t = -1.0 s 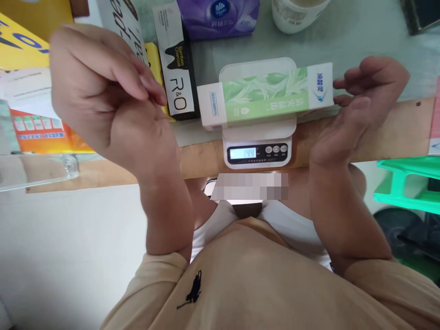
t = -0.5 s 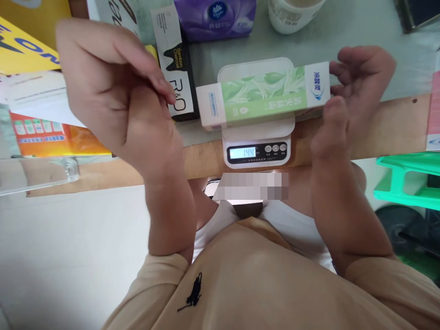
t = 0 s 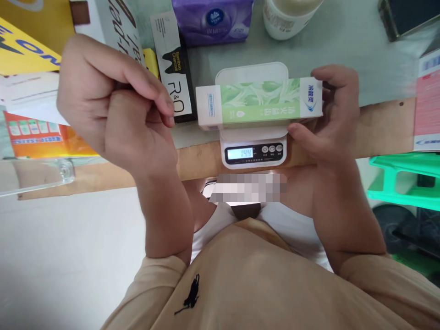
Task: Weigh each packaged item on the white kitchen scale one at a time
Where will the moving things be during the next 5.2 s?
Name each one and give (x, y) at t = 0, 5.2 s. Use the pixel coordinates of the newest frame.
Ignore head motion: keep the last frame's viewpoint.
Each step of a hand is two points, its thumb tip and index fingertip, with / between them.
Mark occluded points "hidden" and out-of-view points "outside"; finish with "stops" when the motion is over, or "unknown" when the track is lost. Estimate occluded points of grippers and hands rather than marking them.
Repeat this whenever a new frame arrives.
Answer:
light green toothpaste box: (260, 103) (435, 98)
yellow WATER box: (33, 35) (290, 58)
left hand: (145, 95)/(155, 106) (155, 32)/(183, 109)
right hand: (289, 127)/(308, 79) (383, 119)/(360, 87)

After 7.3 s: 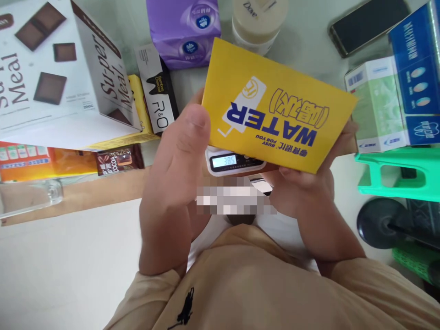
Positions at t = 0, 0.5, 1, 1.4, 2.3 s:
yellow WATER box: (275, 112) (369, 137) (375, 107) (411, 79) (369, 102)

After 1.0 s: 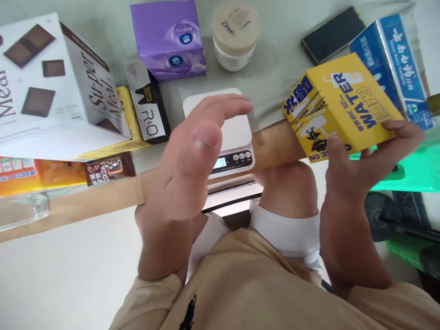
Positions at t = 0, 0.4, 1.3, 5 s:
yellow WATER box: (342, 108) (364, 84) (340, 104) (337, 94)
right hand: (328, 145)/(375, 132) (358, 128)/(404, 118) (314, 143)/(364, 135) unknown

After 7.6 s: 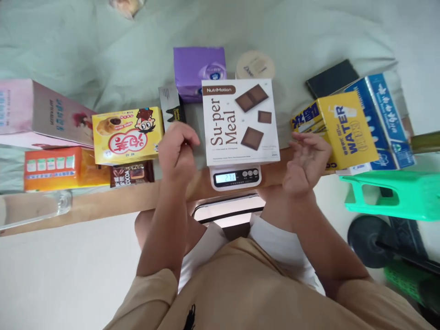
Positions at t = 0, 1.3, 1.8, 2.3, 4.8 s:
white Super Meal box: (240, 122) (237, 121) (294, 111) outside hidden
left hand: (195, 132)/(195, 147) (192, 134)/(206, 121) unknown
right hand: (284, 163)/(297, 141) (254, 134)/(255, 101) (417, 159)/(338, 101) outside (128, 164)/(136, 155)

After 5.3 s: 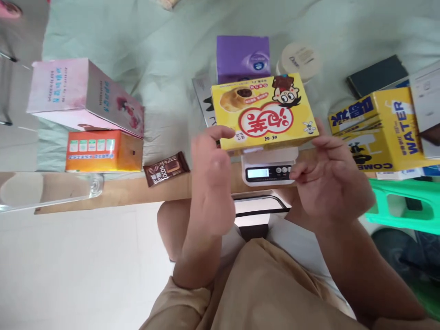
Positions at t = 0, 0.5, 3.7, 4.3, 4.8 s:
yellow cream puff box: (264, 112) (273, 129) outside hidden hidden
right hand: (324, 159)/(310, 145) (353, 158)/(333, 155) outside (263, 162)/(262, 129) (195, 116)/(202, 111)

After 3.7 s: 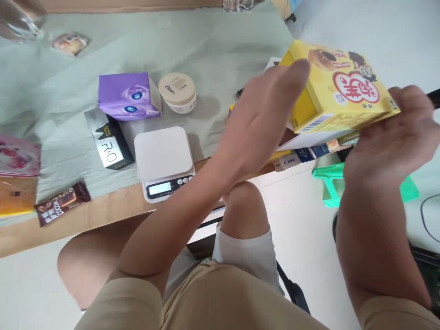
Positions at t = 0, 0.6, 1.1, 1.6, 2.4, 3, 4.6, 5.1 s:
yellow cream puff box: (337, 89) hidden hidden hidden hidden hidden (277, 97) (277, 97)
black and white R&O toothpaste box: (108, 138) (108, 138) (99, 142) (116, 148) (151, 155) (151, 155) (187, 152) (212, 157)
left hand: (291, 65)/(285, 102) (46, 143)/(63, 143) unknown
right hand: (411, 123)/(407, 89) (121, 190)/(121, 159) (66, 156)/(93, 147) (105, 194)/(118, 162) (212, 157)/(207, 145) (200, 160)/(198, 151) unknown

